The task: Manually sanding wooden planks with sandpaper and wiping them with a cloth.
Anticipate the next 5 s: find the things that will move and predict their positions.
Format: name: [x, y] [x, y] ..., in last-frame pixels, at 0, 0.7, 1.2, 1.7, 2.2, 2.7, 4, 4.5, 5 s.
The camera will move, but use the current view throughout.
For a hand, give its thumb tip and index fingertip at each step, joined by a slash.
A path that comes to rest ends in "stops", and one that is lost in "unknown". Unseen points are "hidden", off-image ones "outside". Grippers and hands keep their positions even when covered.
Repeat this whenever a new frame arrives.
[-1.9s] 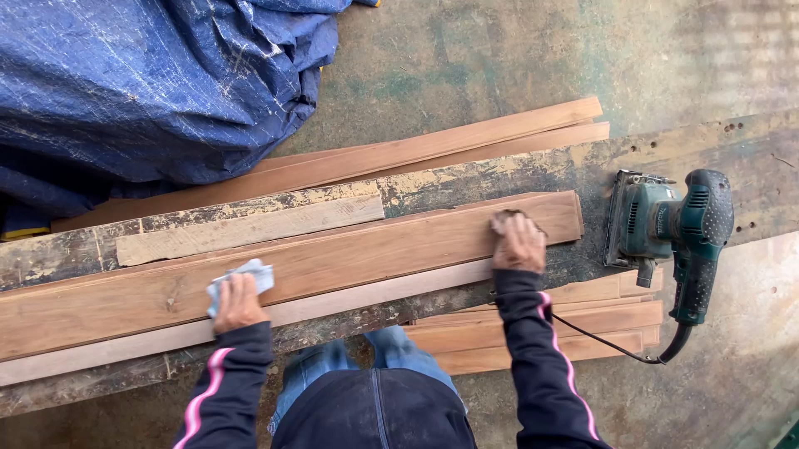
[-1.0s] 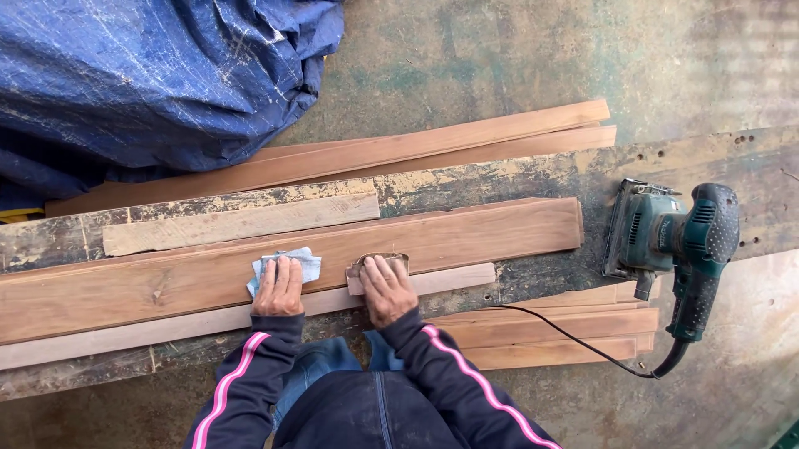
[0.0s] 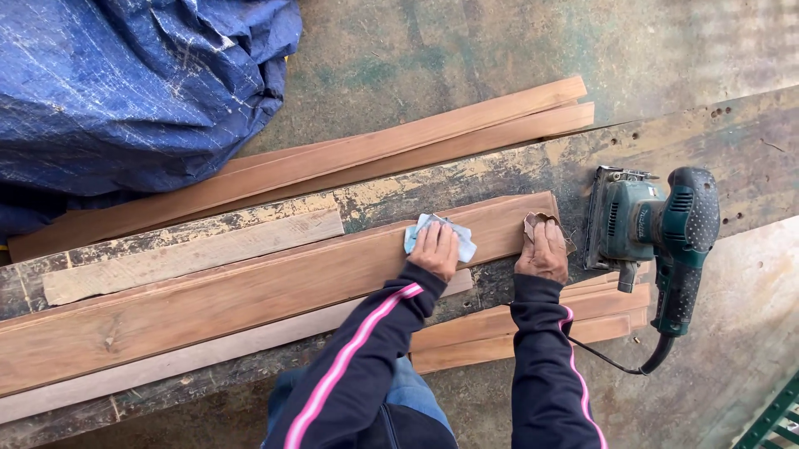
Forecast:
light blue folded cloth: [439, 238] [396, 247] [416, 244] [418, 270] [454, 253] [314, 302] [314, 301] [407, 267] [454, 253]
brown folded sandpaper: [541, 227] [541, 226] [544, 226] [546, 231] [546, 229] [385, 279] [520, 223] [557, 222] [573, 298]
left hand: [451, 248]/[451, 232] [412, 255]/[416, 242] [422, 252]/[427, 239] [422, 282]/[429, 268] [455, 269]/[462, 254] [319, 313]/[329, 300] [313, 308]/[328, 297] [413, 276]/[422, 263] [465, 262]/[475, 252]
right hand: [532, 231]/[542, 219] [522, 243]/[532, 233] [529, 236]/[540, 224] [533, 234]/[545, 222] [535, 237]/[547, 225] [392, 297]/[388, 275] [506, 231]/[514, 216] [546, 229]/[556, 217] [567, 306]/[576, 293]

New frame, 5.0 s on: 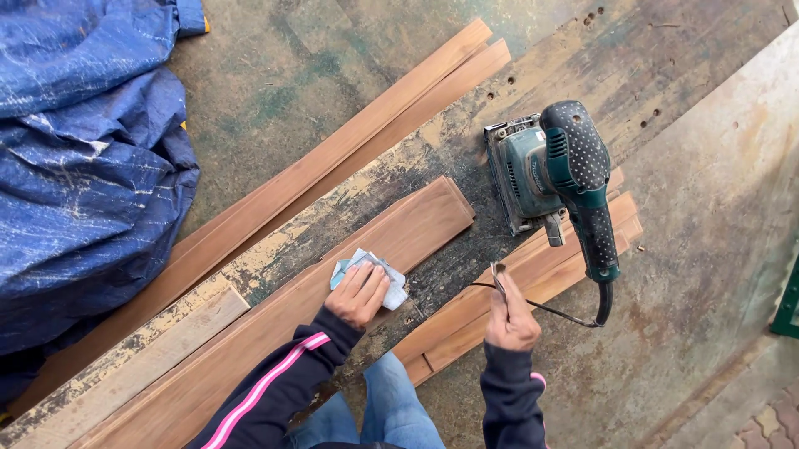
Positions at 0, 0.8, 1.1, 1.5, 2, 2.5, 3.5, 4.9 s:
light blue folded cloth: [368, 277] [455, 204] [337, 293] [387, 242] [106, 444] [207, 401] outside outside
brown folded sandpaper: [499, 279] [489, 342] [487, 338] [469, 335] [426, 307] [319, 305] outside outside
left hand: [385, 282]/[389, 268] [460, 218]/[463, 206] [348, 304]/[353, 288] [397, 246]/[396, 234] [147, 431]/[141, 413] [222, 403]/[210, 390] outside outside
right hand: [496, 290]/[501, 272] [487, 350]/[493, 332] [487, 349]/[491, 330] [470, 346]/[474, 329] [428, 320]/[427, 303] [327, 318]/[312, 304] outside outside

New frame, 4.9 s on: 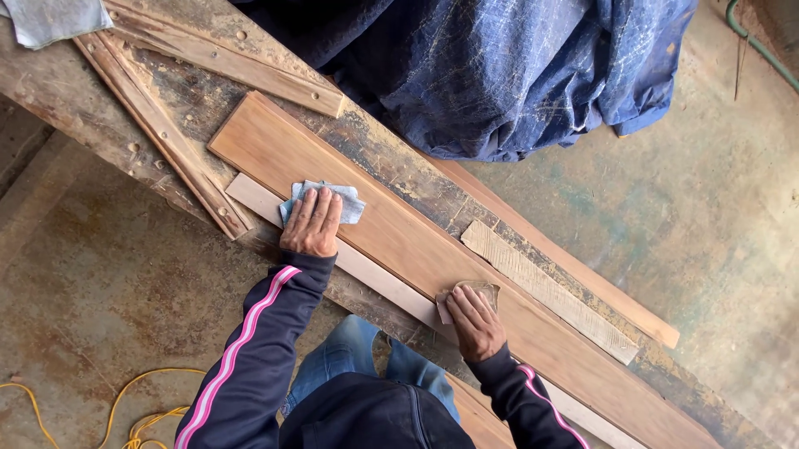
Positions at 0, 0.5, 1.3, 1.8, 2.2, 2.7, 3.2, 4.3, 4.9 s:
light blue folded cloth: [322, 203] [322, 202] [320, 203] [320, 203] [321, 201] [322, 201] [323, 199] [450, 276] [450, 277]
brown folded sandpaper: [468, 301] [484, 306] [436, 259] [471, 271] [532, 323] [492, 324] [496, 326] [557, 371] [595, 371]
left hand: [328, 213]/[336, 194] [328, 212]/[336, 192] [327, 212]/[335, 193] [327, 210]/[335, 192] [328, 210]/[335, 192] [328, 207]/[336, 192] [328, 208]/[334, 192] [451, 288]/[457, 271] [453, 286]/[459, 270]
right hand: [453, 313]/[445, 292] [464, 313]/[458, 295] [426, 275]/[421, 252] [457, 284]/[455, 263] [511, 332]/[512, 312] [482, 340]/[480, 317] [487, 342]/[492, 322] [550, 387]/[556, 368] [585, 384]/[593, 367]

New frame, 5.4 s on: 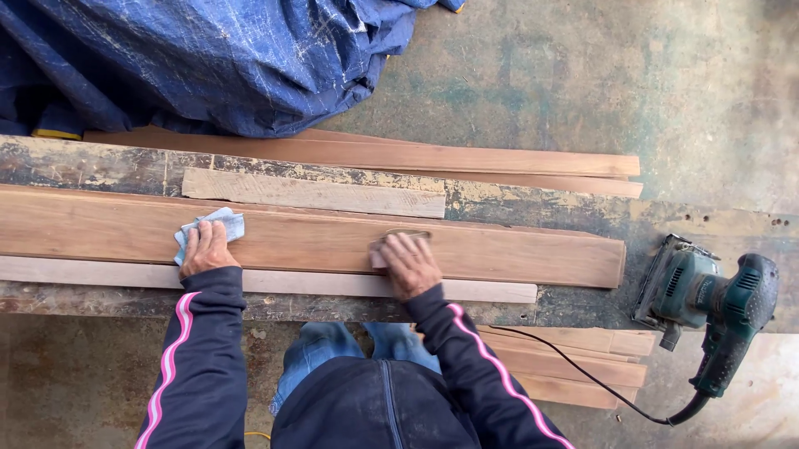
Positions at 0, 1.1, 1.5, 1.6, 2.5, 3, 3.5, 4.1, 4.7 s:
light blue folded cloth: [210, 232] [280, 237] [273, 237] [281, 239] [510, 274] [531, 275] [533, 271] [418, 270] [374, 256]
brown folded sandpaper: [399, 246] [454, 284] [449, 278] [441, 279] [598, 277] [597, 276] [599, 277] [529, 283] [554, 281]
left hand: [220, 239]/[218, 221] [286, 246]/[286, 230] [283, 245]/[284, 229] [292, 249]/[294, 233] [502, 286]/[513, 274] [529, 289]/[538, 278] [533, 286]/[540, 275] [418, 283]/[432, 276] [371, 271]/[387, 265]
right hand: [405, 261]/[397, 242] [453, 296]/[449, 279] [457, 288]/[455, 271] [446, 290]/[442, 272] [582, 278]/[593, 269] [583, 277]/[595, 268] [581, 278]/[597, 268] [518, 292]/[523, 276] [531, 285]/[542, 273]

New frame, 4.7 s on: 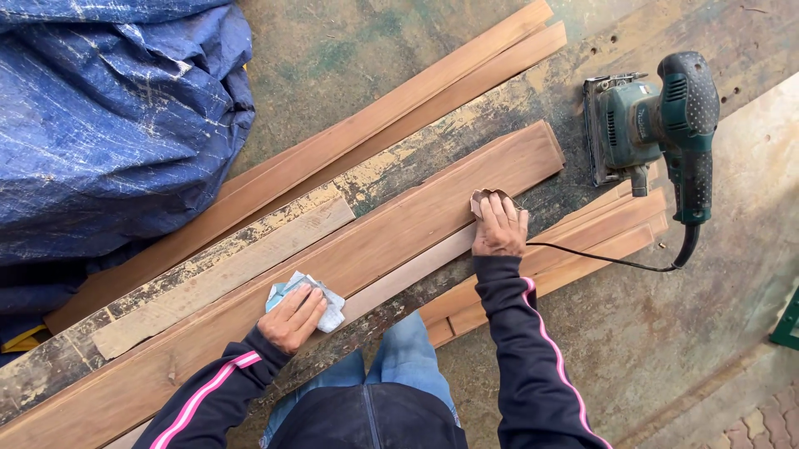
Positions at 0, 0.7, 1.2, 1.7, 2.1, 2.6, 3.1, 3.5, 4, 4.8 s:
light blue folded cloth: [306, 299] [307, 301] [310, 296] [327, 292] [440, 220] [453, 214] [455, 211] [402, 249] [399, 256] [351, 285]
brown folded sandpaper: [491, 203] [421, 230] [507, 192] [551, 166] [553, 162] [551, 165] [553, 164] [550, 164] [551, 162] [427, 222]
left hand: [313, 313]/[323, 299] [313, 313]/[323, 297] [314, 311]/[325, 294] [337, 301]/[347, 284] [446, 240]/[450, 222] [458, 230]/[462, 215] [458, 228]/[461, 213] [419, 256]/[423, 243] [413, 262]/[419, 249] [357, 301]/[366, 283]
right hand: [473, 220]/[476, 204] [417, 240]/[415, 222] [495, 206]/[495, 188] [537, 175]/[541, 160] [540, 173]/[548, 158] [539, 177]/[547, 160] [539, 174]/[547, 158] [538, 175]/[547, 158] [540, 175]/[548, 158] [428, 233]/[419, 215]

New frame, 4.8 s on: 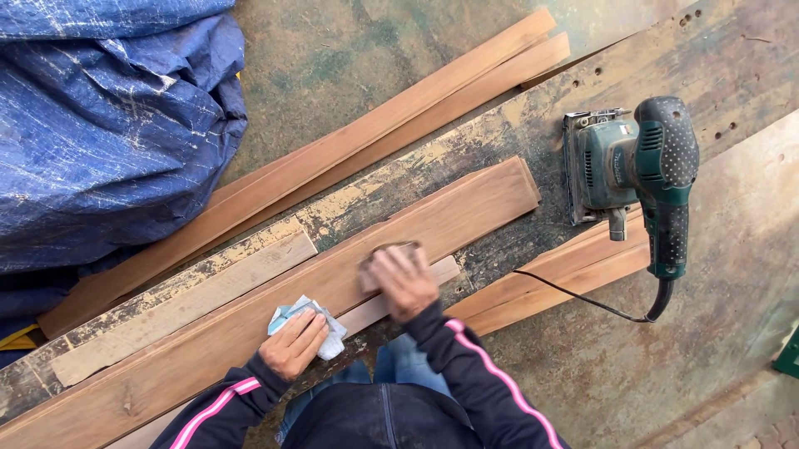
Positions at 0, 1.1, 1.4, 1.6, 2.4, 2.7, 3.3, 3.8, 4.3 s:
light blue folded cloth: [307, 326] [304, 325] [304, 324] [304, 324] [366, 268] [330, 291] [318, 297] [327, 292] [361, 277]
brown folded sandpaper: [390, 263] [476, 218] [391, 252] [437, 218] [454, 247] [513, 196] [496, 174] [521, 177] [462, 224]
left hand: [313, 343]/[323, 324] [314, 341]/[323, 324] [314, 340]/[323, 324] [313, 340]/[323, 323] [378, 283]/[384, 268] [341, 305]/[349, 290] [329, 311]/[335, 294] [342, 301]/[349, 285] [367, 294]/[376, 278]
right hand: [390, 275]/[381, 256] [468, 231]/[466, 214] [398, 259]/[395, 239] [439, 230]/[431, 213] [447, 262]/[446, 241] [496, 214]/[498, 197] [474, 187]/[481, 173] [504, 190]/[511, 173] [451, 242]/[451, 222]

